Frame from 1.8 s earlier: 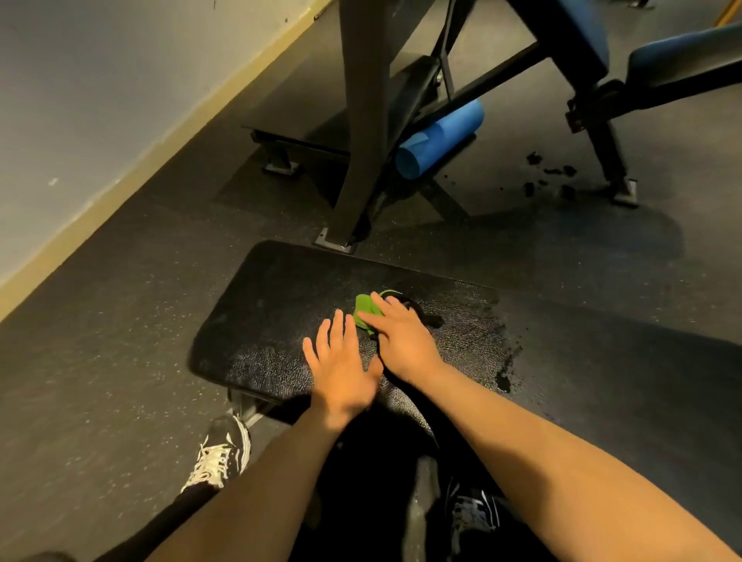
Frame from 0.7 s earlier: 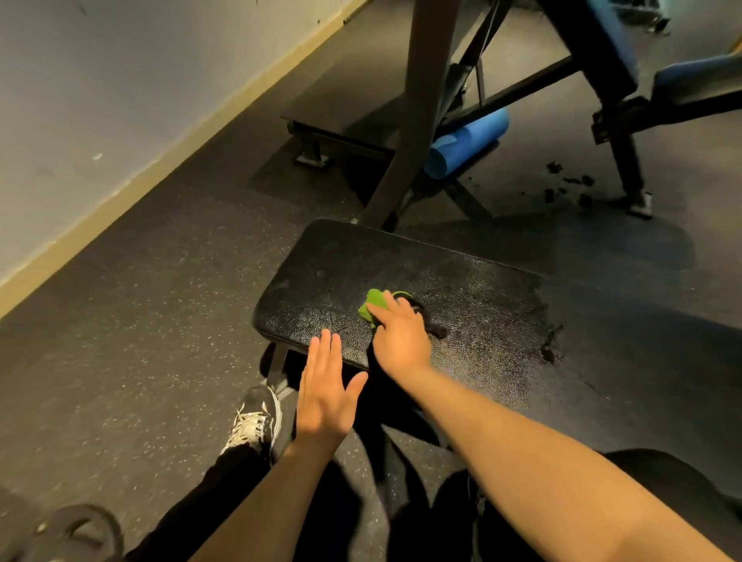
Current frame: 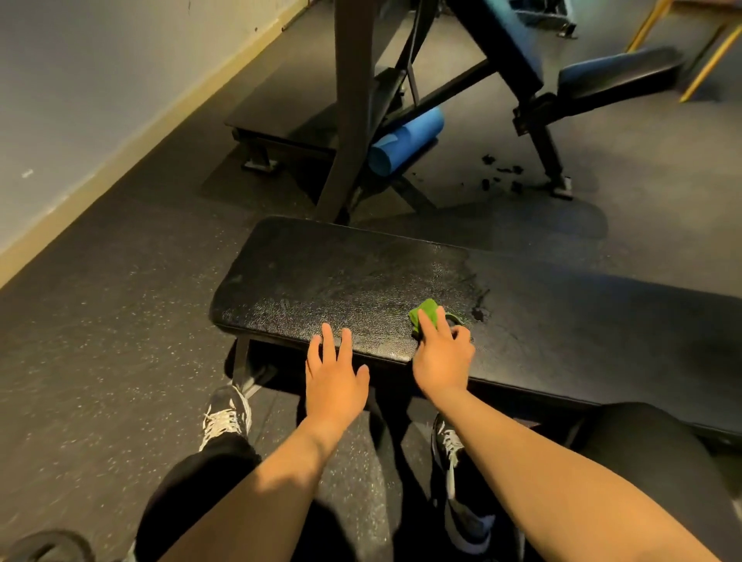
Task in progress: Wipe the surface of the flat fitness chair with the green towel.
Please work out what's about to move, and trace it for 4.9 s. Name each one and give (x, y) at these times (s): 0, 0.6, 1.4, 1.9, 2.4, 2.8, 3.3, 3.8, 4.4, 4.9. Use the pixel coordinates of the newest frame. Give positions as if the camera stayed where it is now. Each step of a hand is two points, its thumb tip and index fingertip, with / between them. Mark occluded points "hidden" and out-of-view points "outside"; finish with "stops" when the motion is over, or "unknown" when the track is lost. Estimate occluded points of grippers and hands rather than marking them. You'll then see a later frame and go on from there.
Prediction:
green towel: (428, 316) (484, 312) (418, 296) (483, 335) (350, 326) (426, 354) (394, 349) (387, 354) (444, 429) (395, 369)
left hand: (363, 362)/(342, 325) (392, 356)/(389, 330) (401, 347)/(384, 332) (405, 372)/(395, 337) (336, 353)/(328, 325) (363, 380)/(349, 337) (337, 367)/(328, 338) (348, 360)/(338, 340) (434, 400)/(433, 400) (395, 363)/(396, 361)
right hand: (426, 342)/(423, 311) (479, 337)/(487, 304) (424, 327)/(411, 291) (483, 363)/(481, 329) (349, 354)/(342, 322) (436, 375)/(423, 351) (408, 362)/(398, 353) (409, 369)/(385, 353) (445, 449)/(426, 400) (477, 393)/(462, 349)

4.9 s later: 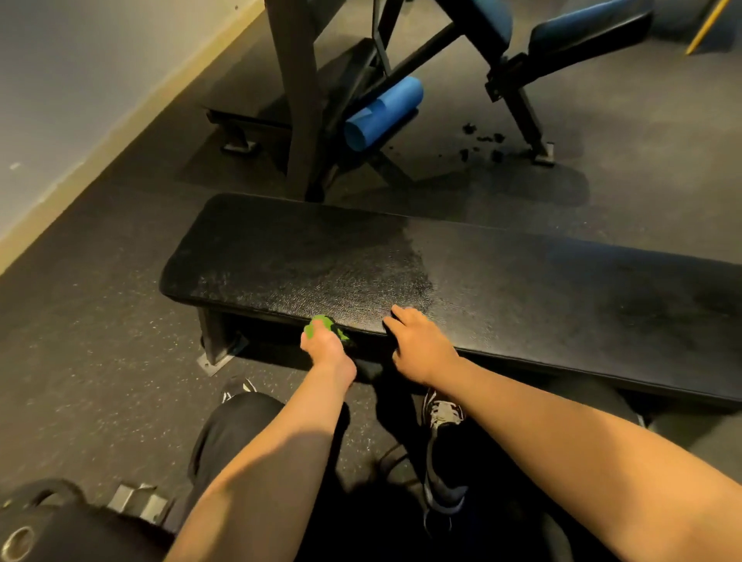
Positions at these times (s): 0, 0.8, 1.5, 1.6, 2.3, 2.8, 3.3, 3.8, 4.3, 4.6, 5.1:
green towel: (326, 329) (356, 342) (368, 347) (335, 338) (400, 349) (398, 346) (435, 355) (422, 320) (378, 311) (441, 316) (388, 301)
left hand: (325, 324)/(328, 322) (332, 328)/(342, 331) (355, 337)/(367, 343) (323, 330)/(334, 329) (393, 340)/(405, 344) (382, 335)/(388, 347) (439, 340)/(435, 364) (435, 337)/(431, 305) (389, 325)/(381, 298) (458, 343)/(456, 309) (402, 315)/(395, 289)
right hand: (396, 348)/(386, 309) (408, 353)/(392, 314) (420, 345)/(418, 306) (415, 345)/(414, 305) (433, 349)/(420, 307) (452, 358)/(453, 311) (457, 369)/(467, 318) (471, 357)/(475, 319) (468, 354)/(476, 319) (474, 343)/(474, 316) (480, 350)/(474, 318)

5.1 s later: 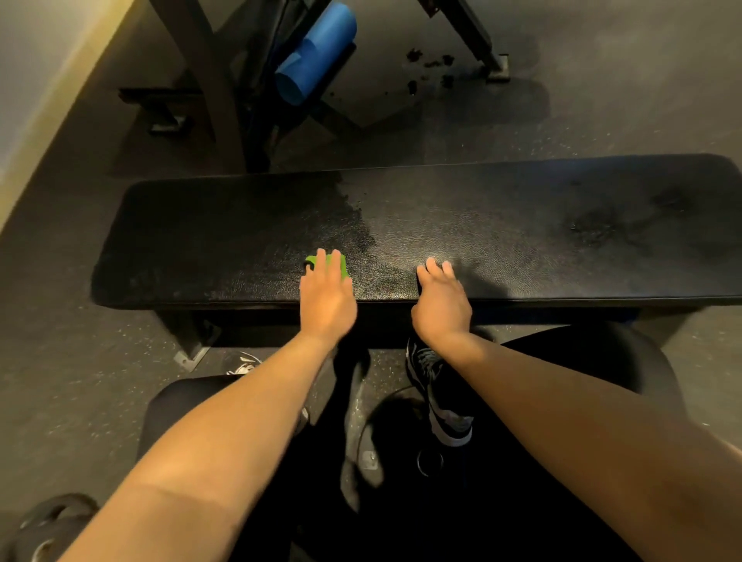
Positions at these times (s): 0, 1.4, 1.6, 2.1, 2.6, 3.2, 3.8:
green towel: (327, 267) (378, 305) (400, 308) (389, 292) (367, 258) (373, 265) (396, 283)
left hand: (344, 278)/(333, 253) (376, 299)/(367, 303) (401, 302)/(395, 303) (382, 281)/(390, 271) (353, 277)/(336, 246) (354, 276)/(339, 247) (376, 294)/(355, 259)
right hand: (429, 298)/(420, 267) (443, 314)/(428, 274) (437, 310)/(425, 278) (401, 297)/(383, 288) (384, 291)/(356, 263) (386, 295)/(359, 274) (420, 305)/(389, 289)

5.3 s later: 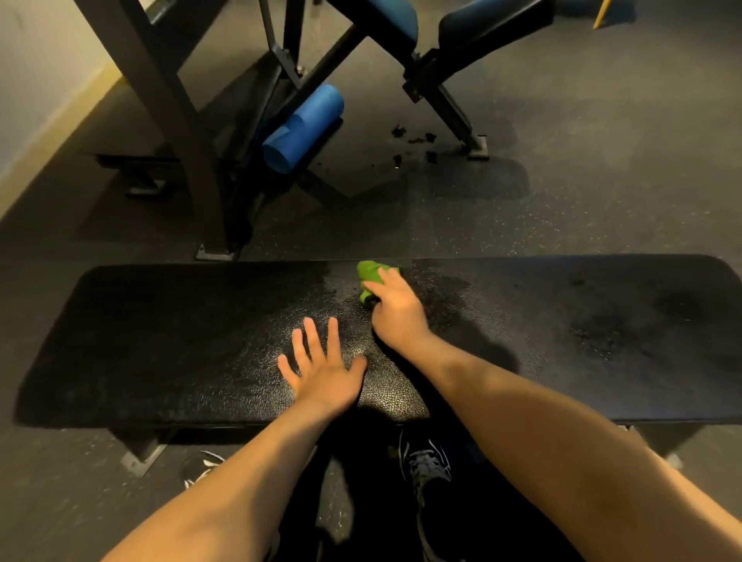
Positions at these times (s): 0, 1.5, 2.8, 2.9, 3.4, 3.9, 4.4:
green towel: (374, 279) (356, 251) (440, 270) (450, 253) (437, 328) (446, 277) (418, 336)
left hand: (361, 352)/(331, 317) (337, 306)/(313, 280) (425, 324)/(412, 293) (426, 328)/(411, 302) (428, 355)/(412, 326) (429, 364)/(398, 328) (430, 368)/(384, 328)
right hand: (381, 305)/(368, 281) (363, 270)/(352, 248) (457, 294)/(434, 261) (462, 277)/(445, 248) (443, 357)/(420, 329) (458, 304)/(439, 263) (428, 367)/(407, 331)

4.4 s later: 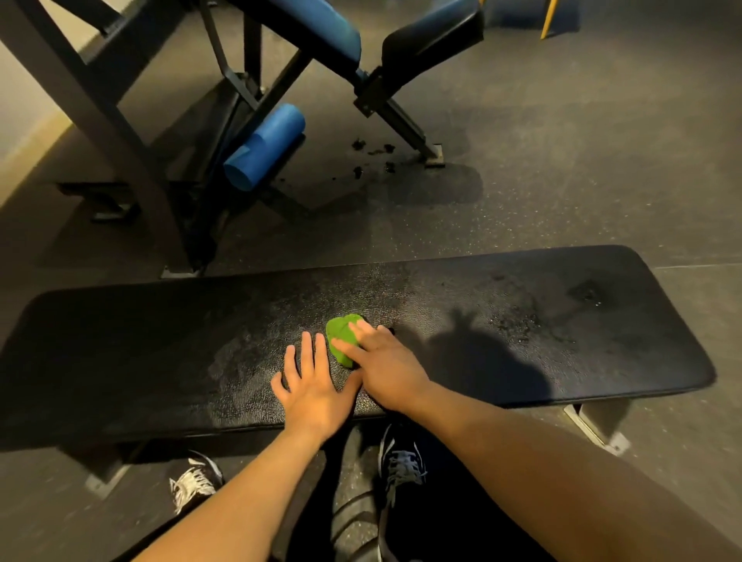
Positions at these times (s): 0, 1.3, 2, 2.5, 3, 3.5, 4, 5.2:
green towel: (347, 337) (239, 344) (362, 351) (361, 391) (317, 392) (418, 391) (368, 413) (403, 397)
left hand: (357, 366)/(315, 331) (276, 402)/(226, 366) (282, 429)/(260, 392) (295, 455)/(287, 402) (293, 452)/(294, 404) (321, 443)/(313, 392) (327, 448)/(326, 396) (348, 435)/(351, 391)
right hand: (356, 366)/(337, 333) (247, 368)/(229, 346) (355, 390)/(353, 339) (368, 425)/(350, 382) (322, 416)/(308, 386) (406, 423)/(418, 382) (377, 433)/(366, 411) (399, 415)/(387, 399)

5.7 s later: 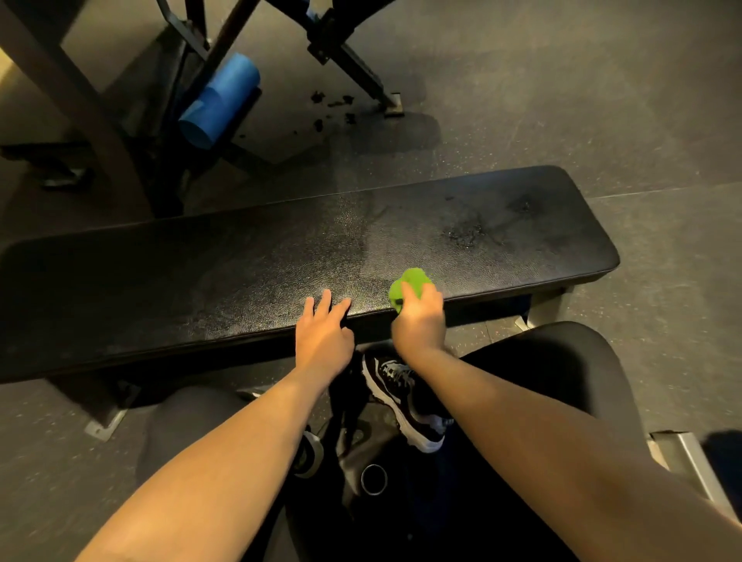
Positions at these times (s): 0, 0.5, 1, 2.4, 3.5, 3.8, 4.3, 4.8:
green towel: (410, 287) (419, 260) (391, 247) (411, 285) (368, 312) (473, 294) (376, 320) (377, 314)
left hand: (343, 327)/(343, 294) (354, 307)/(337, 282) (359, 304)/(337, 274) (368, 319)/(353, 283) (353, 329)/(354, 292) (357, 325)/(353, 292) (356, 332)/(356, 295) (363, 331)/(357, 297)
right hand: (406, 310)/(401, 288) (415, 284)/(410, 254) (405, 265)/(390, 232) (414, 297)/(403, 284) (376, 325)/(374, 305) (461, 291)/(471, 295) (370, 335)/(366, 317) (374, 323)/(369, 306)

